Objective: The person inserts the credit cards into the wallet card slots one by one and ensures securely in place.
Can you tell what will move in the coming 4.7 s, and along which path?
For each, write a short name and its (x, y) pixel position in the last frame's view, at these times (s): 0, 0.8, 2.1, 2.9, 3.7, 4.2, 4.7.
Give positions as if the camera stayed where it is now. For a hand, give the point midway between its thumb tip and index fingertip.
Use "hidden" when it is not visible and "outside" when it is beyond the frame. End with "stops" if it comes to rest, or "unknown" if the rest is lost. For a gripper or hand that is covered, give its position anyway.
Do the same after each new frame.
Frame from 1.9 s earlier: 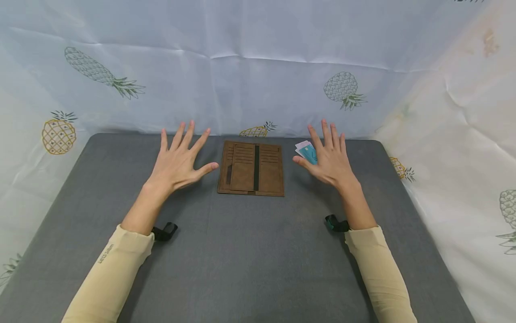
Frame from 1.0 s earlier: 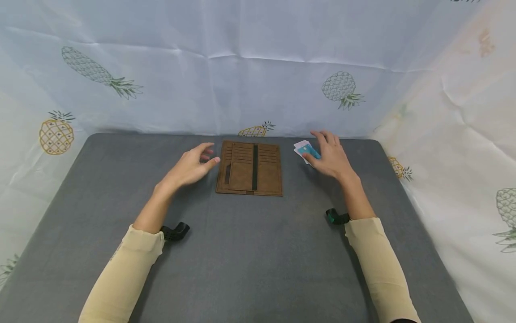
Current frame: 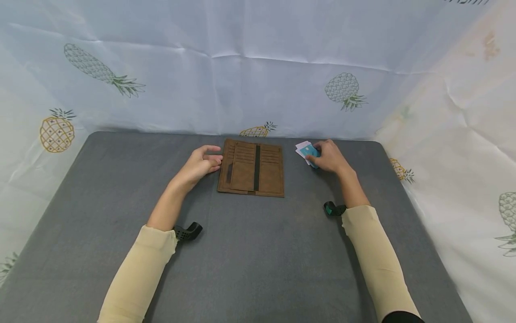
blue credit card: (310, 154) (311, 153) (281, 150) (274, 151) (273, 153) stops
right hand: (312, 150) (316, 142) (288, 138) (282, 141) (279, 143) (279, 146) (278, 149)

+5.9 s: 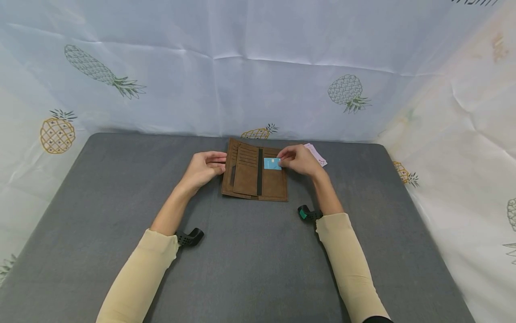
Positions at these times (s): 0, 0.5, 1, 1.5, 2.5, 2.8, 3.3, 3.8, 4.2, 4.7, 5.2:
pink credit card: (317, 156) (317, 156) (317, 156) (315, 156) (312, 155) (313, 154) (293, 147) (268, 148) (259, 150) (254, 153) (251, 154)
right hand: (279, 161) (279, 166) (279, 167) (291, 151) (317, 151) (319, 145) (301, 137) (277, 141) (269, 146) (264, 149) (260, 150)

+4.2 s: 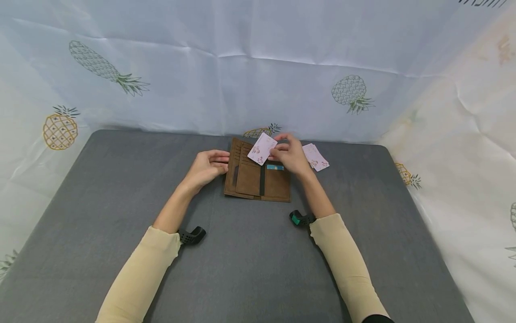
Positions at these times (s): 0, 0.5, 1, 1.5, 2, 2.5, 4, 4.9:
pink credit card: (262, 149) (257, 152) (254, 153) (253, 155) (251, 156) (250, 159) (249, 164) (250, 165)
right hand: (272, 145) (266, 148) (262, 149) (260, 150) (257, 153) (255, 158) (256, 164) (304, 145)

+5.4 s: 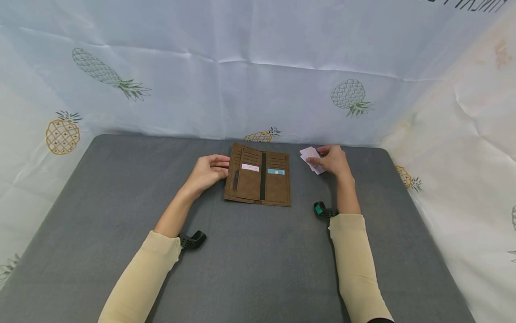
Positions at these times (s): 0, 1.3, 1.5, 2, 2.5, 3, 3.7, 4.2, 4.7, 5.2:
pink credit card: (312, 158) (306, 155) (301, 155) (292, 155) (282, 154) (278, 155) (277, 157) (277, 159) (276, 162) (276, 164)
right hand: (314, 155) (312, 142) (305, 142) (295, 143) (290, 143) (285, 145) (284, 150) (283, 154) (282, 159) (283, 163)

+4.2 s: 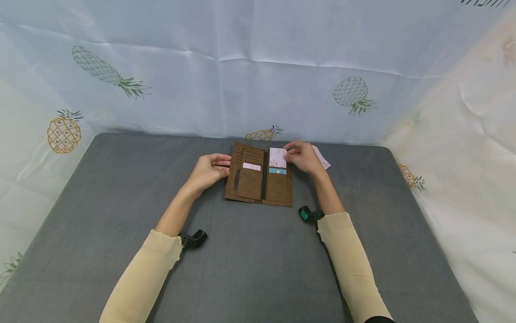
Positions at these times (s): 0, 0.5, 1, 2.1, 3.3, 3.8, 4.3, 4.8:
right hand: (284, 153) (284, 158) (284, 161) (283, 165) (318, 149) (314, 155) (316, 155) (320, 151)

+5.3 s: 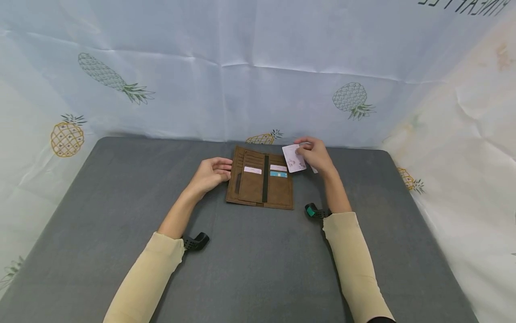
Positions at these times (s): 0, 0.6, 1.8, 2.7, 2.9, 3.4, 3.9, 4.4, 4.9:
pink credit card: (294, 158) (266, 152) (255, 156) (254, 162) stops
right hand: (297, 145) (272, 140) (259, 149) (258, 160) (258, 161) (257, 163) (257, 166) (257, 165) (270, 158)

